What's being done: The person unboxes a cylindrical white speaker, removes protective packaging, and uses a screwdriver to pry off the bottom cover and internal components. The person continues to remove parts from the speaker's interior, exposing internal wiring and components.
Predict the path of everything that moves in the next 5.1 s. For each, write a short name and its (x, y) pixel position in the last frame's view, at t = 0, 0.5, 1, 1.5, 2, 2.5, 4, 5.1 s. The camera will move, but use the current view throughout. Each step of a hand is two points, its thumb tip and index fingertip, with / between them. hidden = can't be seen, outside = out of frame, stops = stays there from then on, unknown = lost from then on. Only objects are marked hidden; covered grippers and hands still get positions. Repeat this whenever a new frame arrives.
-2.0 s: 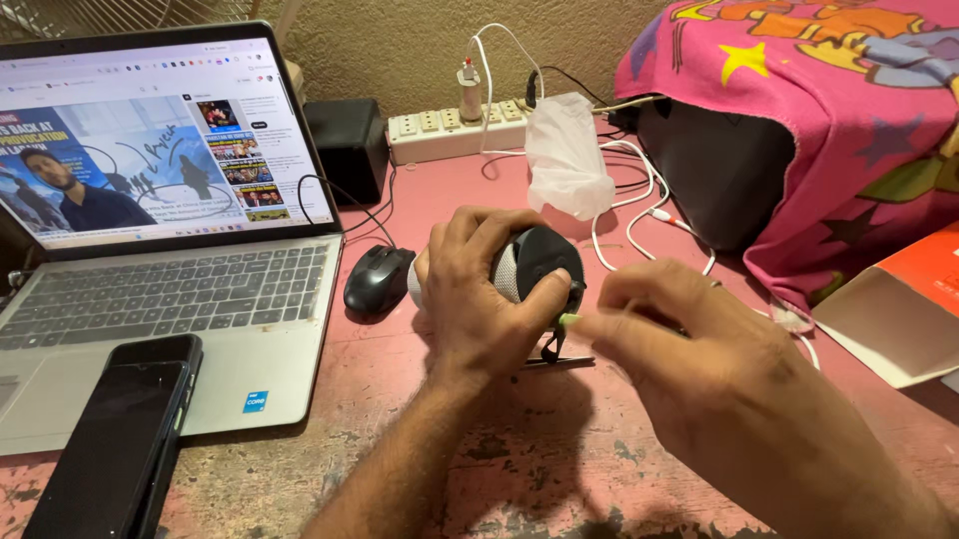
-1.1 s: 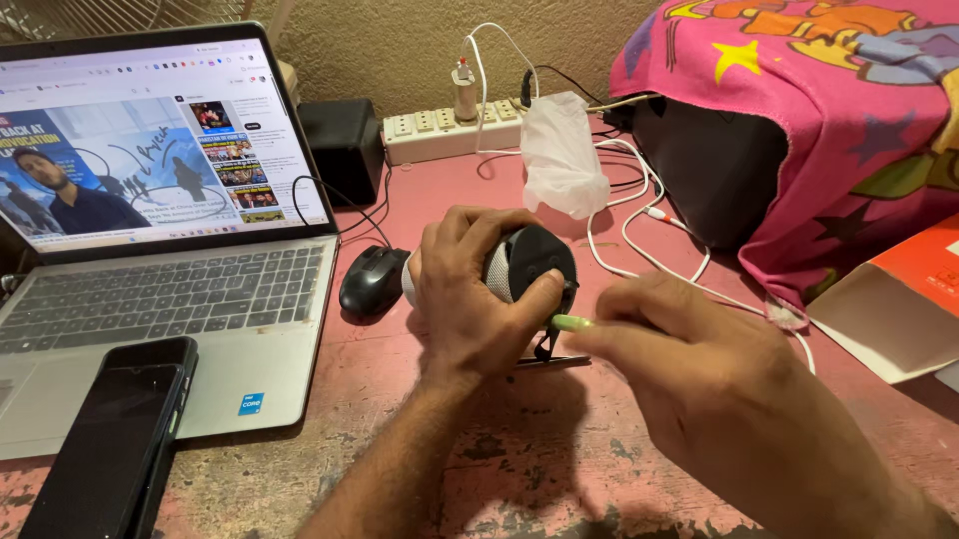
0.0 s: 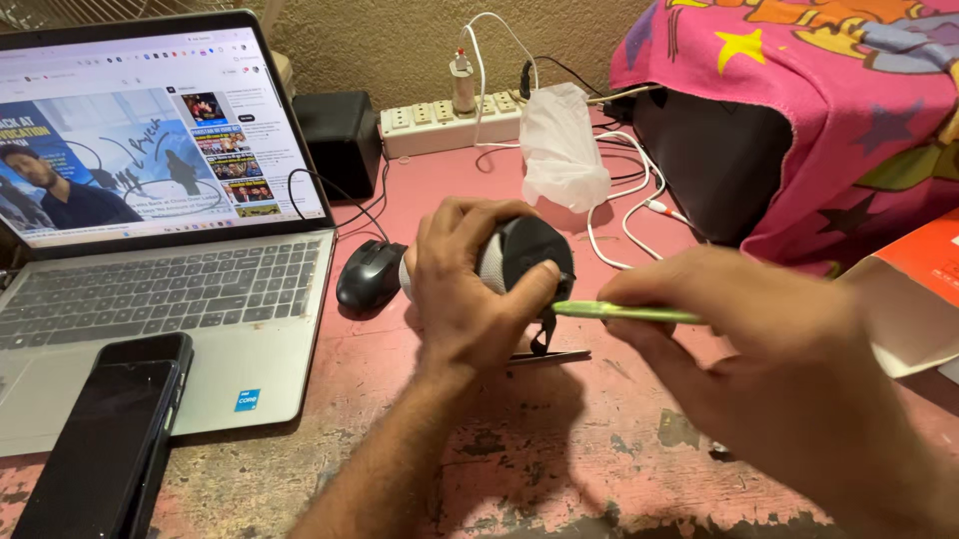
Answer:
white cylindrical speaker: (474, 264) (491, 263) (521, 280) (522, 288) (512, 294) (515, 281) (501, 296) (517, 288)
green screwdriver: (626, 313) (705, 266) (622, 278) (628, 292) (602, 315) (660, 383) (663, 280) (698, 245)
black speaker end cap with buttons and strap: (536, 260) (539, 262) (592, 288) (601, 298) (591, 311) (577, 301) (585, 315) (594, 302)
left hand: (548, 274)/(525, 224) (543, 274)/(530, 223) (596, 352)/(562, 194) (568, 354)/(577, 212) (557, 355)/(573, 217) (570, 335)/(562, 235) (590, 341)/(585, 255) (595, 359)/(599, 277)
right hand: (619, 323)/(619, 288) (671, 238)/(661, 224) (581, 355)/(576, 227) (606, 359)/(590, 233) (596, 369)/(582, 244) (606, 345)/(618, 302) (662, 265)/(638, 275) (713, 227)/(740, 212)

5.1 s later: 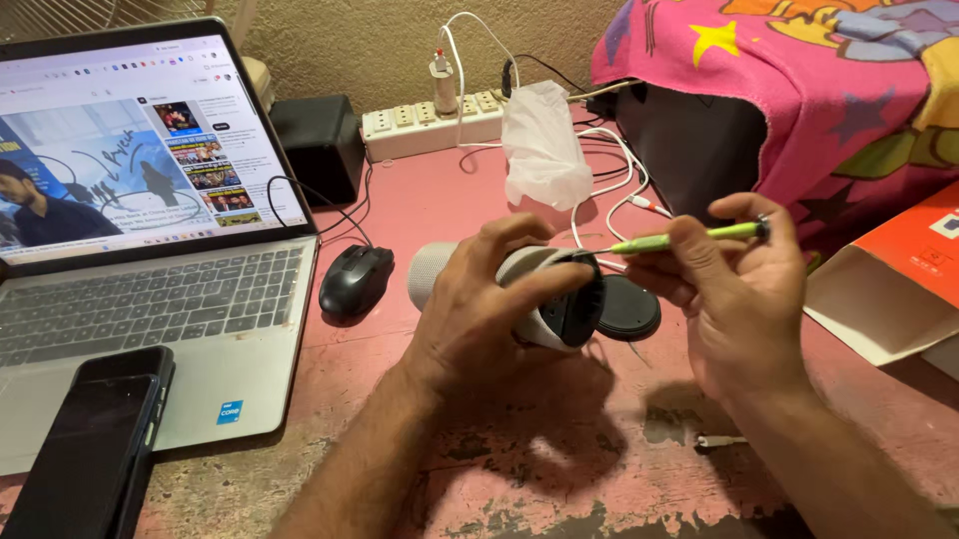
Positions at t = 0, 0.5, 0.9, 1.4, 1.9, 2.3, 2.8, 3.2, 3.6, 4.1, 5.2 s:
white cylindrical speaker: (496, 289) (500, 292) (499, 290) (488, 289) (482, 295) (479, 293) (477, 292) (475, 291) (474, 292) (475, 290) (483, 273)
green screwdriver: (677, 240) (667, 256) (668, 253) (646, 262) (631, 277) (629, 273) (635, 268) (635, 268) (636, 267) (679, 271) (572, 323)
black speaker end cap with buttons and strap: (574, 301) (576, 299) (575, 299) (565, 296) (565, 305) (560, 302) (558, 300) (556, 298) (554, 298) (554, 292) (538, 283)
left hand: (577, 358)/(576, 276) (576, 354)/(601, 294) (581, 358)/(601, 292) (578, 356)/(595, 286) (567, 353)/(589, 295) (569, 355)/(587, 290) (566, 352)/(585, 291) (566, 348)/(586, 281) (566, 342)/(542, 252) (564, 347)/(561, 268) (560, 306)/(540, 260)
right hand: (691, 222)/(718, 205) (658, 251)/(723, 237) (659, 249)/(721, 229) (637, 261)/(678, 246) (613, 286)/(619, 262) (614, 290)/(621, 253) (618, 280)/(623, 248) (631, 281)/(626, 264) (632, 285)/(630, 269) (667, 282)/(670, 262) (584, 341)/(584, 315)

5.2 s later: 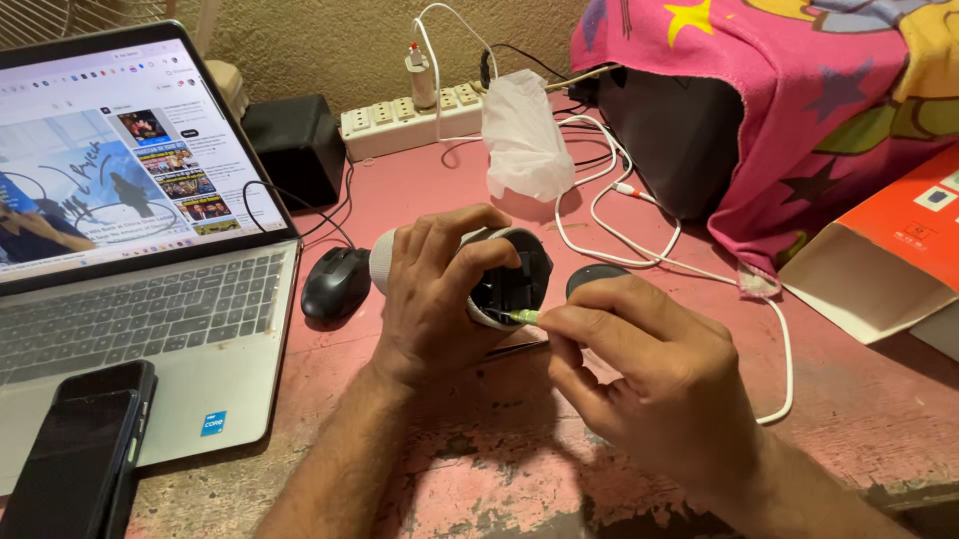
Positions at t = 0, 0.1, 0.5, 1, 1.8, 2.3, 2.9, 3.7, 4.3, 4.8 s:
white cylindrical speaker: (454, 271) (453, 271) (442, 270) (427, 269) (429, 271) (431, 272) (443, 212) (419, 265) (458, 298) (454, 304)
green screwdriver: (542, 319) (541, 318) (553, 316) (544, 303) (547, 303) (566, 294) (598, 276) (611, 236) (558, 326) (536, 325)
black speaker end cap with buttons and strap: (511, 279) (510, 277) (509, 277) (502, 273) (506, 275) (517, 275) (514, 278) (509, 284) (534, 315) (530, 323)
left hand: (536, 300)/(510, 255) (538, 302)/(509, 254) (561, 322)/(517, 251) (533, 309)/(509, 242) (521, 300)/(510, 243) (527, 305)/(522, 244) (519, 272)/(509, 263) (494, 286)/(529, 235) (539, 325)/(554, 268) (537, 332)/(551, 265)
right hand: (557, 337)/(553, 311) (556, 339)/(553, 310) (545, 326)/(563, 311) (541, 315)/(555, 301) (547, 315)/(556, 283) (572, 298)/(568, 281) (603, 287)/(598, 277) (619, 247)/(611, 227) (541, 331)/(534, 294) (547, 321)/(544, 293)

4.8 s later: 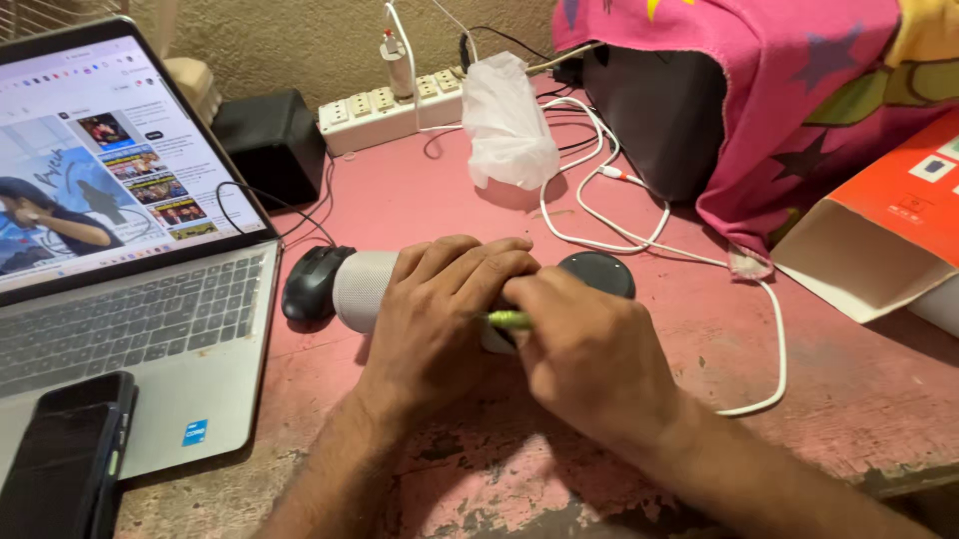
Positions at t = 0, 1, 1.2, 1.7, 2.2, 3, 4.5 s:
white cylindrical speaker: (427, 301) (422, 293) (418, 292) (429, 292) (425, 296) (419, 290) (410, 290)
green screwdriver: (512, 319) (544, 271) (569, 265) (521, 360) (589, 272) (551, 338) (531, 291)
black speaker end cap with buttons and strap: (506, 317) (433, 288) (461, 288) (446, 309) (439, 310) (436, 308) (475, 304)
left hand: (516, 326)/(525, 257) (507, 292)/(385, 243) (499, 303)/(414, 235) (501, 304)/(444, 267) (515, 324)/(430, 274) (507, 319)/(446, 286) (493, 319)/(489, 298)
right hand: (524, 314)/(519, 286) (483, 306)/(494, 253) (495, 280)/(503, 255) (495, 323)/(478, 292) (550, 295)/(542, 263) (539, 318)/(522, 270) (551, 316)/(553, 293)

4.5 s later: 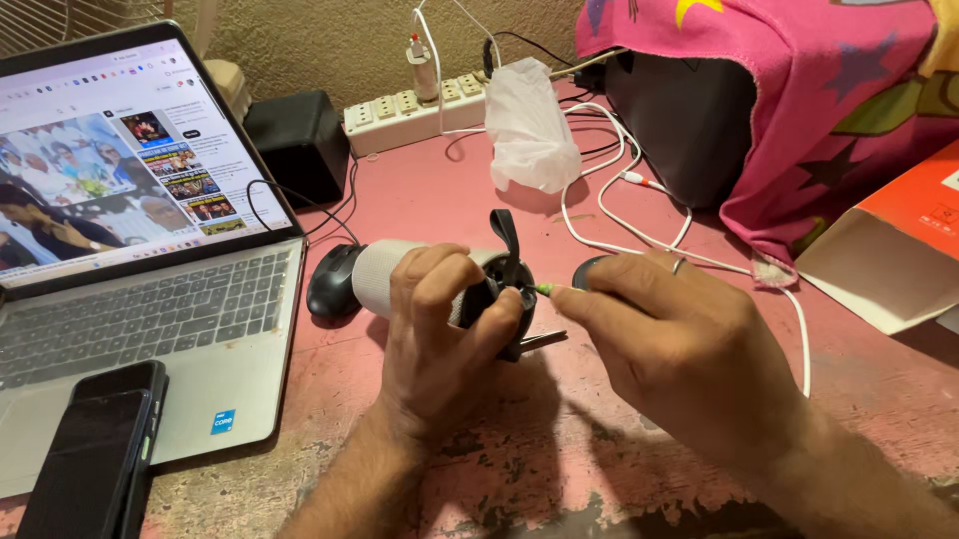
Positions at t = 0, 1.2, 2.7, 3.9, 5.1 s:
white cylindrical speaker: (436, 289) (433, 199) (395, 275) (412, 288) (427, 273)
green screwdriver: (557, 292) (669, 167) (573, 235) (535, 284) (527, 281)
black speaker end cap with buttons and strap: (499, 304) hidden (423, 301) (430, 337) (417, 308)
left hand: (516, 319)/(515, 298) (499, 265)/(550, 251) (453, 300)/(420, 287) (480, 351)/(413, 272) (458, 343)/(411, 243)
right hand: (576, 317)/(579, 294) (653, 199)/(644, 166) (581, 254)/(578, 233) (541, 291)/(530, 267) (532, 292)/(516, 282)

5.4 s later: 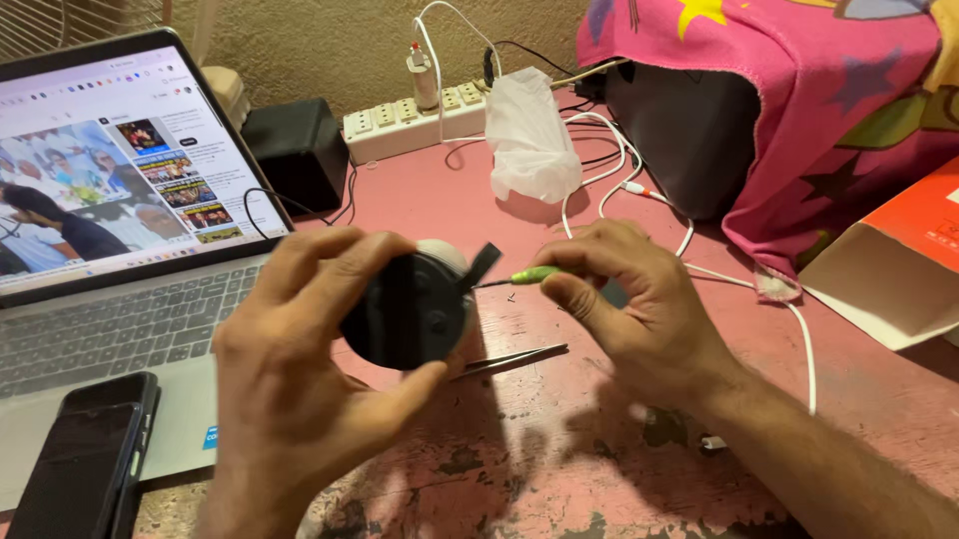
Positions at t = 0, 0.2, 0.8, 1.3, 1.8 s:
white cylindrical speaker: (433, 281) (440, 285) (527, 300) (539, 311) (545, 331)
green screwdriver: (539, 274) (588, 241) (583, 276) (604, 278) (625, 273)
black speaker end cap with buttons and strap: (405, 310) (377, 291) (423, 294) (406, 299) (393, 306)
left hand: (430, 355)/(394, 246) (422, 330)/(367, 221) (449, 360)/(411, 244) (356, 277)/(428, 270) (328, 253)/(415, 279)
right hand: (555, 287)/(550, 269) (552, 280)/(562, 259) (527, 365)/(566, 264) (560, 370)/(592, 272) (578, 416)/(593, 311)

